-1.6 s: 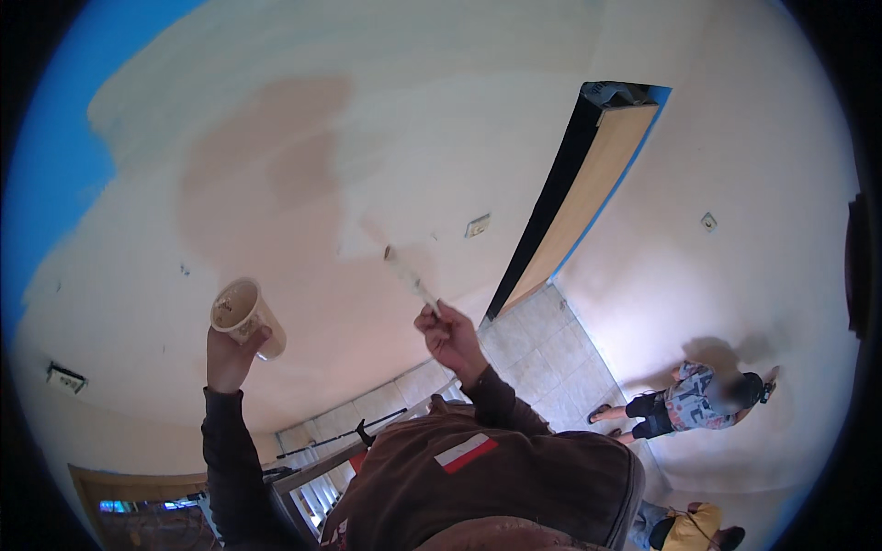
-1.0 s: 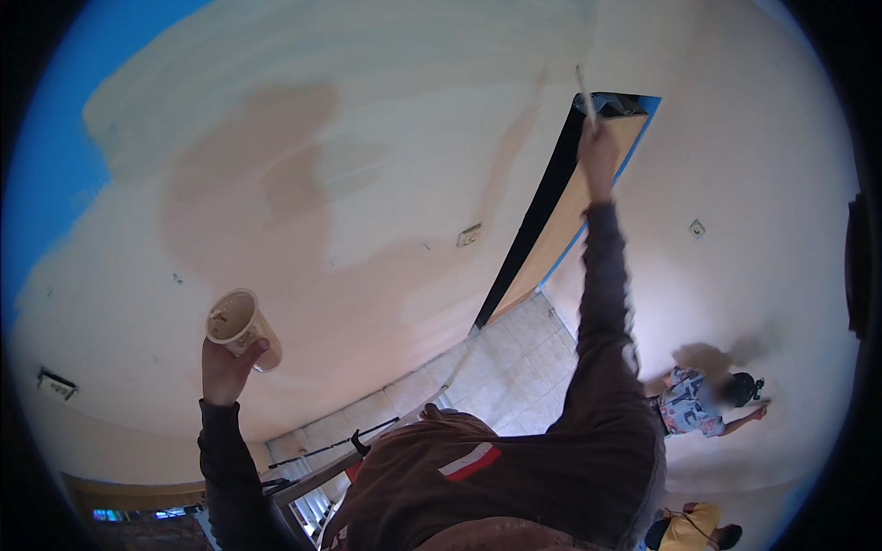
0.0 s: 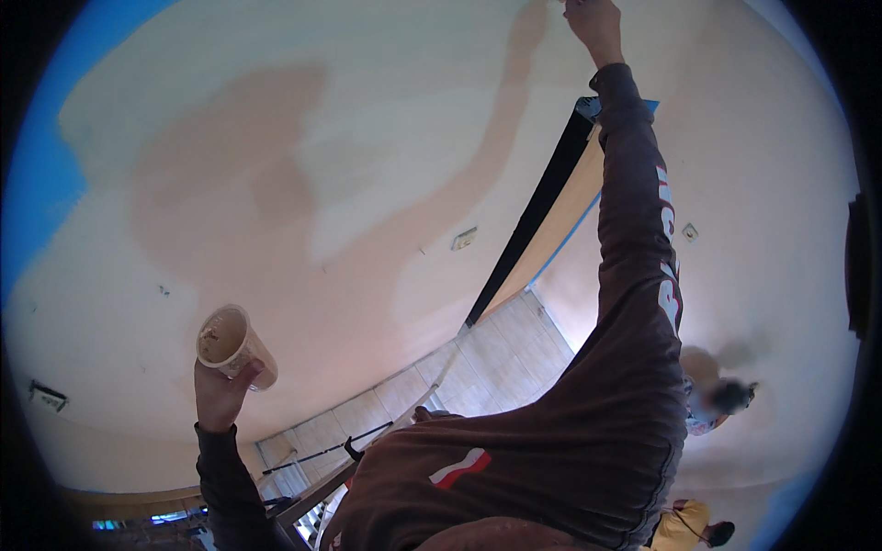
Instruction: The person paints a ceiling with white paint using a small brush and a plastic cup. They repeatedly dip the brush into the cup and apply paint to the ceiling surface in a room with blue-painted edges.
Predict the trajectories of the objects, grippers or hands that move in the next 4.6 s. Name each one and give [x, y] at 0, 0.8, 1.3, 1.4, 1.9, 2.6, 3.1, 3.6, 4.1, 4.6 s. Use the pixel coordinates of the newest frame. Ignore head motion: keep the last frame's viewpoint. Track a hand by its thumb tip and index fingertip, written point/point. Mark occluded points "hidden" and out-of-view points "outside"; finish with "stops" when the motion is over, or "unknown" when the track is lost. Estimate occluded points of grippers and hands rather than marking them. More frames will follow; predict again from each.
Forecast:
small paintbrush with orange-tipped handle: [568, 3] [629, 34] [604, 4] [604, 2] outside [585, 24] outside [590, 29] [501, 8] [484, 21]
right hand: outside/[577, 10] [628, 36]/[632, 36] [603, 6]/[607, 7] [600, 4]/[605, 5] outside [586, 27]/[586, 30] [500, 9]/[501, 7] [590, 34]/[592, 34] [501, 28]/[502, 27] [505, 35]/[506, 22]

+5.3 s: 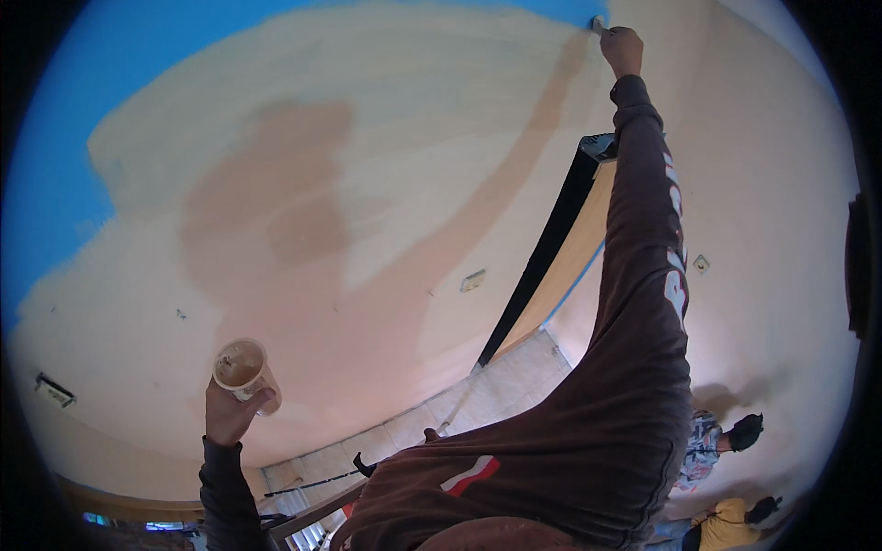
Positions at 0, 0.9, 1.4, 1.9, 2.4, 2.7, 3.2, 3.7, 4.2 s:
small paintbrush with orange-tipped handle: [601, 29] outside outside [553, 15] [591, 23] [628, 39] [587, 25] [537, 18] [519, 243]
left hand: [271, 394]/[247, 365] [268, 387]/[245, 353] [270, 388]/[246, 356] [270, 394]/[246, 360] [273, 391]/[249, 359] [271, 394]/[246, 362] [276, 394]/[251, 363] [275, 383]/[251, 350] [279, 381]/[251, 347]
right hand: [602, 28]/[607, 34] [404, 9]/[409, 20] outside/[490, 3] [577, 19]/[571, 20] [609, 26]/[609, 28] [628, 46]/[630, 46] [578, 26]/[584, 35] [529, 22]/[535, 29] [514, 273]/[510, 266]

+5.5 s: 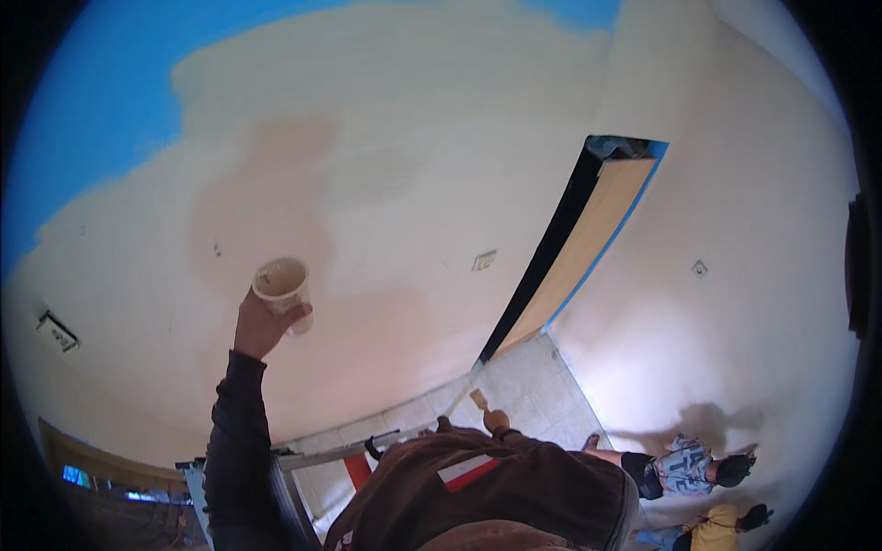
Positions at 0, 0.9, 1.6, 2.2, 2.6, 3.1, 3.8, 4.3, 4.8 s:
plastic paint cup: [283, 289] [282, 292] [290, 288] [284, 289] [294, 287] [302, 293] stops
small paintbrush with orange-tipped handle: [484, 405] [489, 406] [493, 408] [488, 377] [459, 261] [386, 51] [455, 16] [490, 2] [408, 87]
left hand: [307, 310]/[282, 277] [307, 307]/[283, 275] [313, 307]/[285, 276] [310, 306]/[280, 274] [321, 316]/[291, 273] [324, 324]/[294, 276] stops
right hand: [483, 409]/[490, 419] [488, 411]/[494, 420] [491, 413]/[497, 422] [491, 388]/[493, 395] [485, 280]/[477, 278] [414, 65]/[418, 59] outside [501, 2]/outside [441, 95]/[435, 81]

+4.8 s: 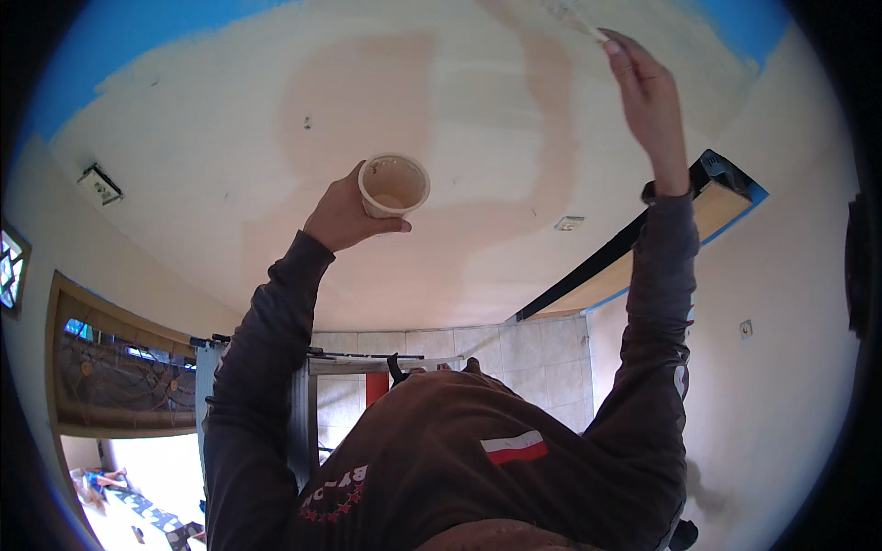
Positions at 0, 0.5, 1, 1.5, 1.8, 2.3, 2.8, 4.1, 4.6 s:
small paintbrush with orange-tipped handle: [579, 22] outside outside outside outside outside outside [696, 20] outside
right hand: [614, 45]/[607, 29] outside outside outside [684, 3]/outside outside outside [708, 39]/[709, 31] [642, 6]/outside

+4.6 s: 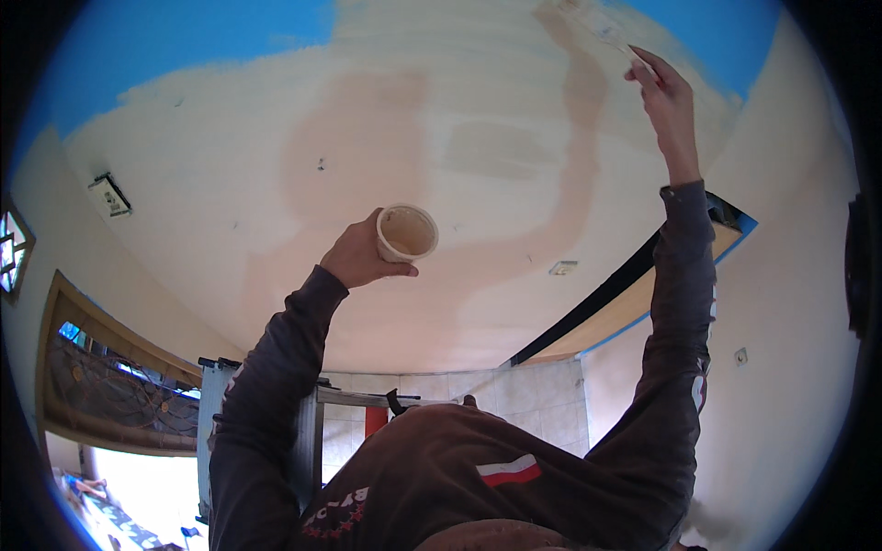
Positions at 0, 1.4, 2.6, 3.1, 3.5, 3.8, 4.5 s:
small paintbrush with orange-tipped handle: [611, 34] outside hidden outside outside [540, 89] [451, 139]
right hand: [636, 62]/[631, 50] [613, 8]/outside outside outside [619, 21]/outside [582, 105]/[568, 98] [489, 133]/[489, 141]

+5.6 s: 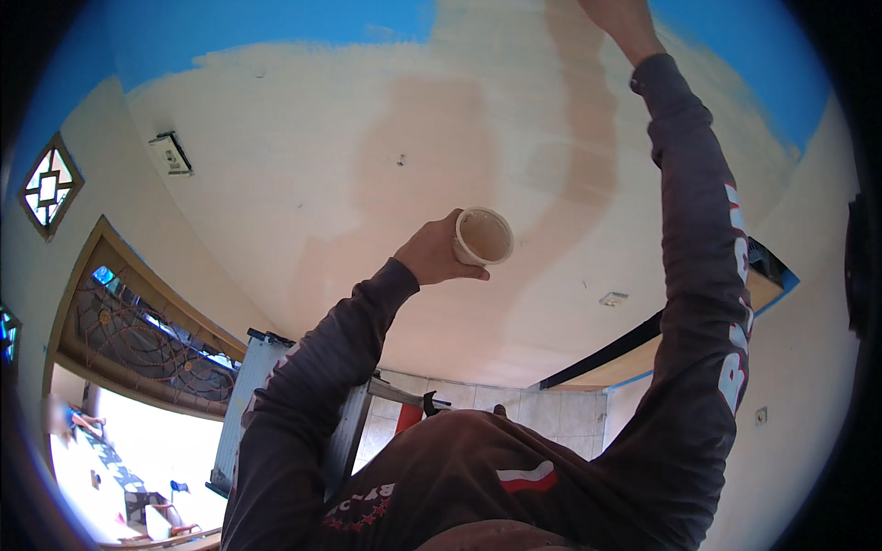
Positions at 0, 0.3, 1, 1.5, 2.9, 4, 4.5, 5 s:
plastic paint cup: [482, 237] [489, 238] [482, 229] [483, 242] [482, 230] [477, 226] stops
small paintbrush with orange-tipped handle: [635, 33] [650, 11] [523, 223] [484, 229] [528, 228] stops
left hand: [487, 276]/[476, 219] [492, 278]/[483, 220] [492, 270]/[479, 209] [487, 280]/[481, 219] [494, 270]/[479, 212] [493, 261]/[476, 203] [491, 254]/[470, 200] [487, 254]/[470, 201]
right hand: outside [660, 17]/[671, 7] [546, 221]/[552, 207] [494, 229]/[491, 219] [558, 233]/[554, 227] [557, 227]/[540, 247] [553, 231]/[541, 242] [552, 234]/[543, 243]

